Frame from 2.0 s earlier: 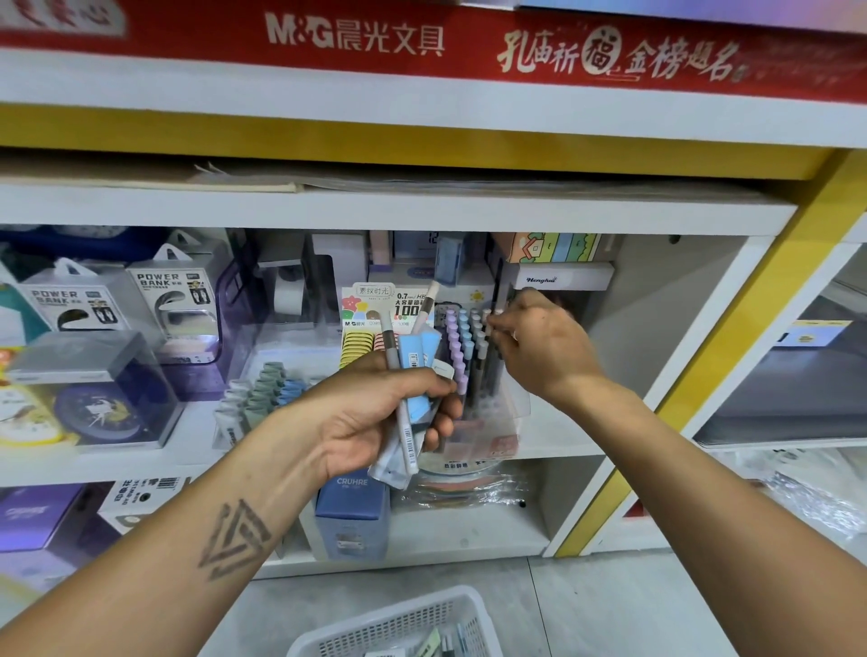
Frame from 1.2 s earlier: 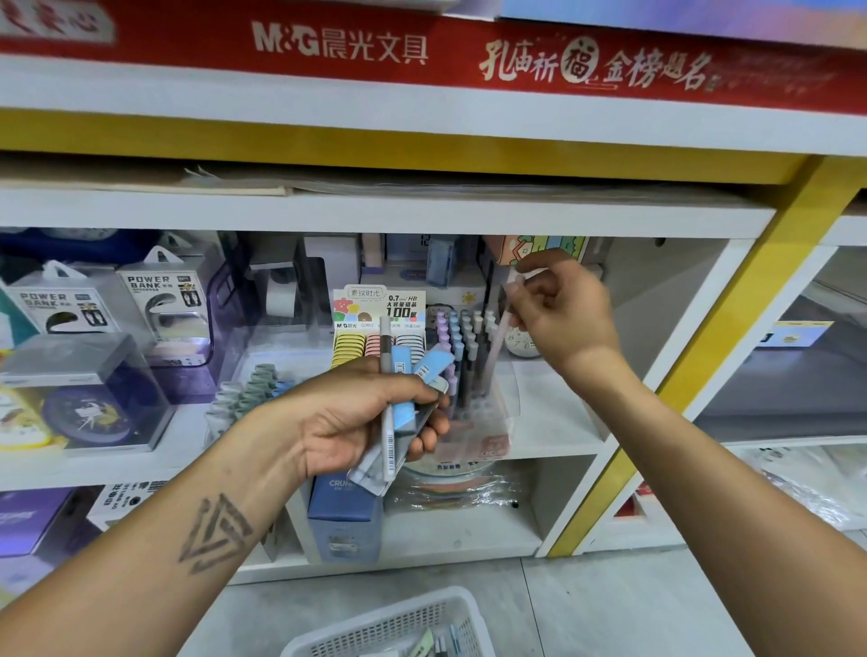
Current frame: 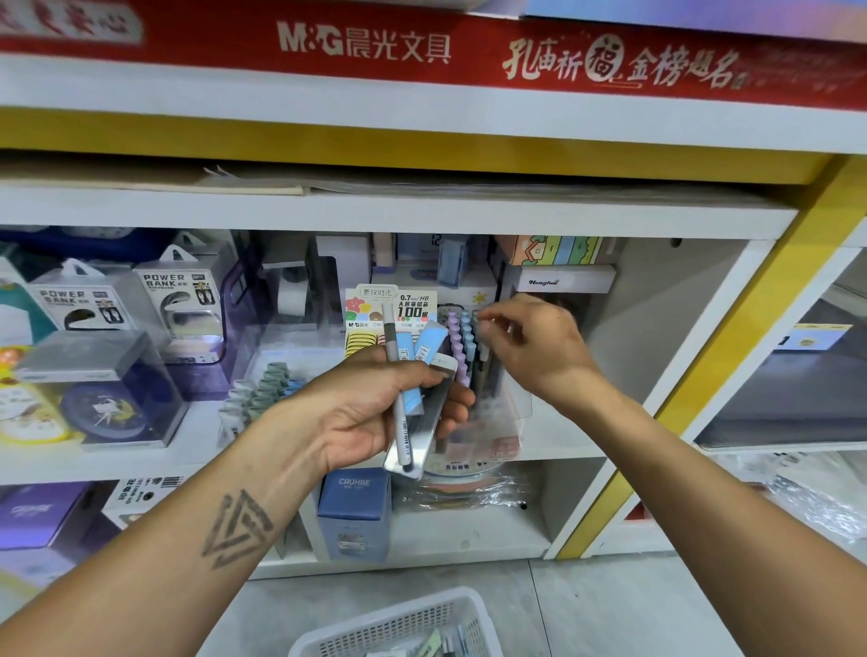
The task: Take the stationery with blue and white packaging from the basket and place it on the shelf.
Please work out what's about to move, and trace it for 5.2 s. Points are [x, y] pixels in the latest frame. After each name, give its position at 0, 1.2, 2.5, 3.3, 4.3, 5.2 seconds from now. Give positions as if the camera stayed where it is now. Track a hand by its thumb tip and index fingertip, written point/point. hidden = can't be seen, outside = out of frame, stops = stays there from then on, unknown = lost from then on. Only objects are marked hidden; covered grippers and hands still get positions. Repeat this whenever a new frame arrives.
light grey pen: [398, 390] [309, 372] [310, 372] [197, 392] [193, 406] [191, 402]
grey pencil lead case: [421, 417] [421, 384] [421, 403] stops
blue eraser: [428, 347] [327, 344] [377, 359] [269, 363] [262, 379] hidden
blue eraser: [409, 374] [320, 362] [317, 351] [171, 367] [185, 367] [220, 364]
left hand: [443, 381]/[458, 385] [355, 357]/[371, 363] [358, 370]/[361, 360] [202, 374]/[220, 365] [222, 415]/[229, 385] [206, 394]/[259, 368]
right hand: [476, 321]/[474, 330] [416, 354]/[409, 349] [413, 345]/[408, 327] [307, 340]/[299, 341] [279, 349]/[263, 346] [217, 360]/[202, 355]

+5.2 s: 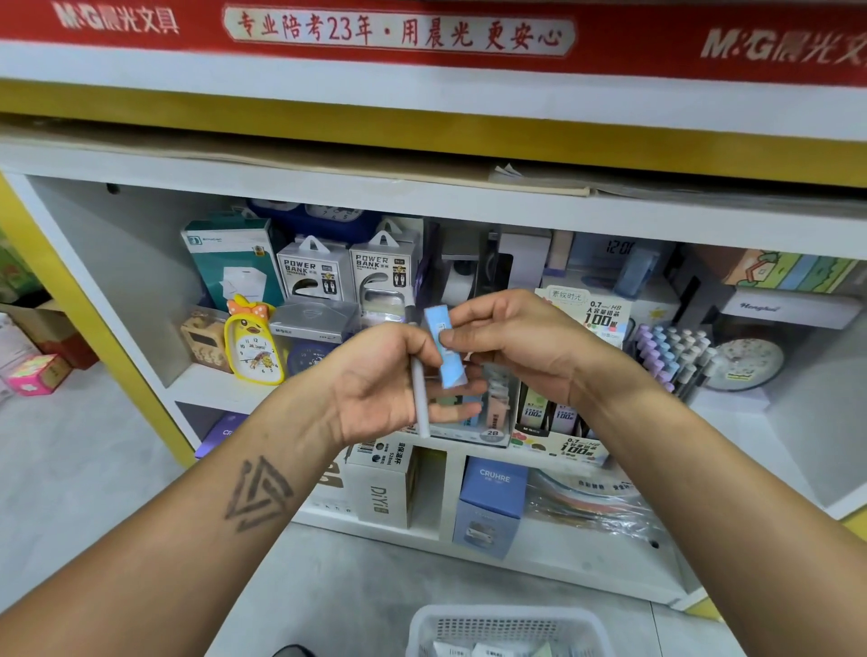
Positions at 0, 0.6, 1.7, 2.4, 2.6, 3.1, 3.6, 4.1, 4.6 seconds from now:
light grey pen: [417, 375] [374, 352] [404, 380] [523, 379] [654, 383] [765, 411] [749, 413] [744, 416] [732, 414]
blue eraser: [446, 345] [454, 325] [477, 357] hidden hidden hidden hidden hidden hidden
left hand: [435, 371]/[471, 355] [422, 339]/[419, 330] [410, 359]/[437, 363] [543, 364]/[539, 353] [615, 369]/[621, 365] [685, 425]/[690, 358] [680, 428]/[689, 360] stops
right hand: [446, 342]/[433, 335] [483, 317]/[470, 316] [503, 351]/[484, 348] [553, 319]/[548, 310] [684, 313]/[693, 304] [755, 378]/[769, 378] [748, 373]/[761, 377] [741, 378]/[751, 383] [757, 381]/[738, 358]

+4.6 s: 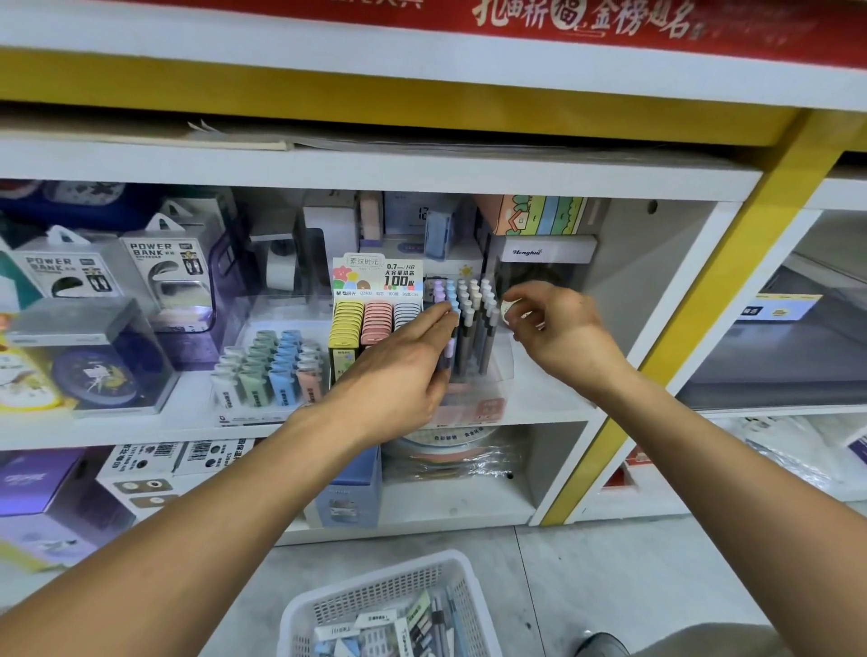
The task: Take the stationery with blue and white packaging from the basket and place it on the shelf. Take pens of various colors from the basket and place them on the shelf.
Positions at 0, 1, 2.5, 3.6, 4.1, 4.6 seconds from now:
left hand: [448, 363]/[456, 300] [443, 367]/[455, 303] outside outside outside [419, 554]/[411, 548]
right hand: [516, 312]/[503, 296] [478, 313]/[481, 308] outside outside outside [402, 585]/[391, 581]

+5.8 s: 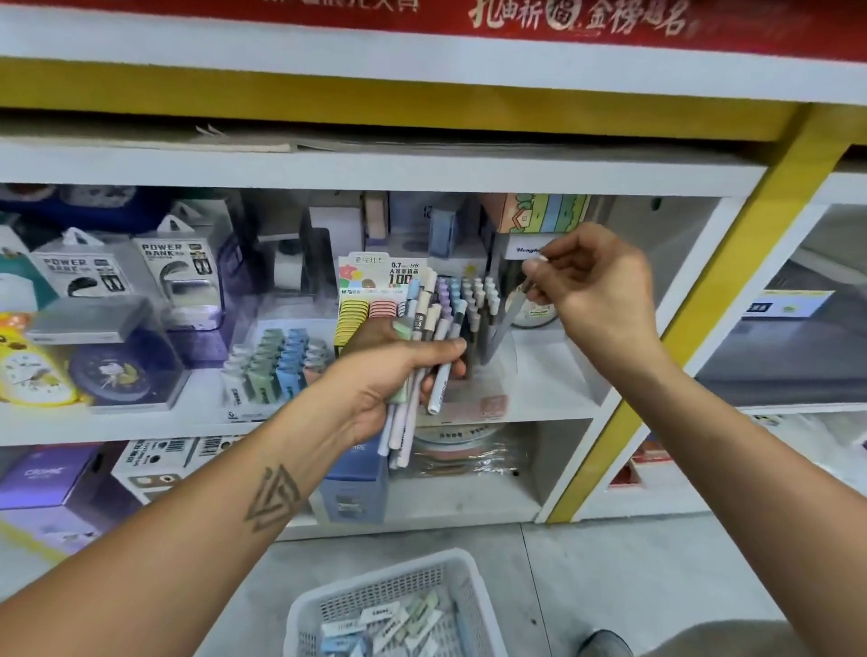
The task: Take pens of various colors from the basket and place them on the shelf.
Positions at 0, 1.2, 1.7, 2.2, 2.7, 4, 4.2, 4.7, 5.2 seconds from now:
light grey pen: [507, 317] [486, 323] hidden hidden hidden hidden hidden hidden hidden
light grey pen: [447, 356] [447, 347] [510, 316] [493, 343] hidden hidden hidden hidden hidden
light grey pen: hidden hidden [425, 371] [432, 381] [445, 389] [494, 345] hidden hidden hidden
pale pink pen: [413, 400] [406, 396] [417, 386] [420, 381] [430, 391] [433, 379] [442, 380] [498, 312] [487, 340]
green eraser: [400, 366] [393, 358] [397, 357] [391, 359] [400, 363] [392, 362] [398, 367] [389, 365] [382, 362]
left hand: [460, 352]/[455, 347] [458, 345]/[459, 342] [452, 337]/[456, 334] [451, 344]/[458, 345] [461, 356]/[470, 350] [454, 353]/[460, 352] [463, 357]/[467, 353] [447, 352]/[454, 353] [433, 355]/[446, 356]
right hand: [529, 266]/[542, 265] [498, 294]/[489, 297] [536, 265]/[543, 249] [501, 319]/[508, 317] [444, 319]/[452, 332] [497, 329]/[497, 330] [488, 305]/[487, 309] [529, 246]/[525, 254] [484, 304]/[490, 296]

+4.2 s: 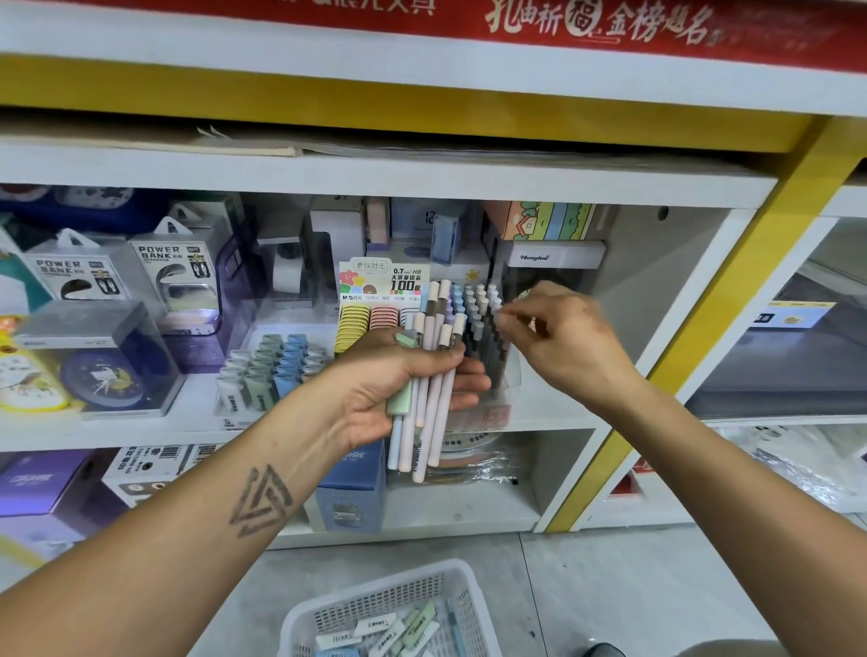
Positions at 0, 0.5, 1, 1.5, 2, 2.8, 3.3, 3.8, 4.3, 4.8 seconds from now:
pale pink pen: [446, 390] [503, 321] [491, 349] [486, 353] hidden hidden hidden hidden hidden hidden
pale pink pen: [432, 404] [424, 401] [423, 397] [430, 398] [448, 391] [487, 349] [485, 352] [487, 354] hidden hidden
pale pink pen: [438, 339] [425, 340] [420, 340] [427, 347] [444, 343] [435, 343] [438, 344] [446, 348] [472, 338] [489, 349]
pale pink pen: hidden hidden hidden [413, 363] [429, 357] [419, 359] [420, 359] [427, 360] [438, 362] [427, 357]
light blue pen: hidden [405, 337] [401, 337] [404, 338] [419, 335] [410, 337] [412, 340] [419, 345] [429, 354] [417, 359]
green eraser: [401, 377] [391, 374] [384, 371] [388, 373] [403, 373] [389, 368] [390, 371] [394, 374] [399, 374] [385, 367]
left hand: [467, 367]/[471, 362] [451, 362]/[457, 362] [437, 365]/[450, 365] [445, 367]/[456, 361] [459, 358]/[470, 351] [439, 358]/[449, 352] [444, 359]/[453, 351] [448, 364]/[460, 356] [456, 363]/[468, 357] [442, 361]/[451, 350]
right hand: [493, 313]/[492, 317] [535, 254]/[531, 262] [488, 312]/[495, 304] [485, 312]/[488, 316] [471, 317]/[472, 316] [495, 309]/[493, 302] [489, 314]/[486, 314] [490, 319]/[489, 321] [492, 283]/[495, 278] [493, 322]/[501, 310]

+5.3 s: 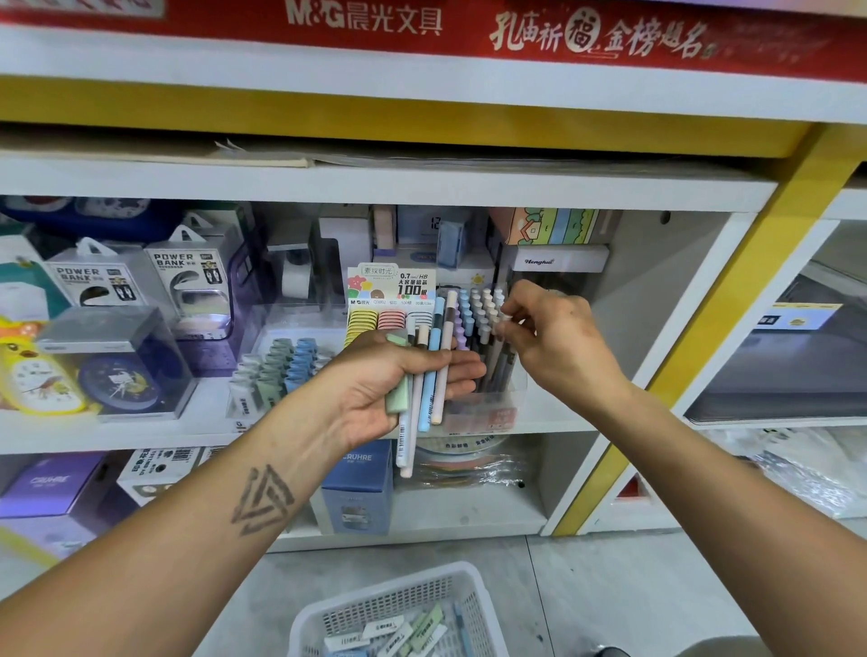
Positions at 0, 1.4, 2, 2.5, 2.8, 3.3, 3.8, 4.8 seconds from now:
pale pink pen: [444, 358] [505, 340] [492, 363] [496, 366] hidden hidden hidden hidden
light blue pen: [432, 364] [427, 362] [438, 366] [442, 369] [473, 358] [481, 338] [468, 352] hidden
pale pink pen: [415, 402] [414, 400] [424, 406] [422, 410] [424, 411] [412, 404] [412, 405] [505, 342]
green eraser: [398, 375] [388, 370] [395, 377] [396, 380] [396, 381] [375, 372] [370, 377] [388, 374]
left hand: [454, 366]/[464, 356] [437, 362]/[450, 352] [449, 370]/[461, 352] [456, 376]/[468, 364] [457, 378]/[479, 371] [427, 373]/[438, 366] [423, 373]/[428, 349] [436, 364]/[445, 354]
right hand: [501, 321]/[509, 316] [510, 303]/[516, 290] [495, 341]/[505, 337] [490, 314]/[489, 310] [500, 293]/[496, 292] [495, 295]/[486, 284] [475, 323]/[466, 313] [528, 291]/[521, 298]

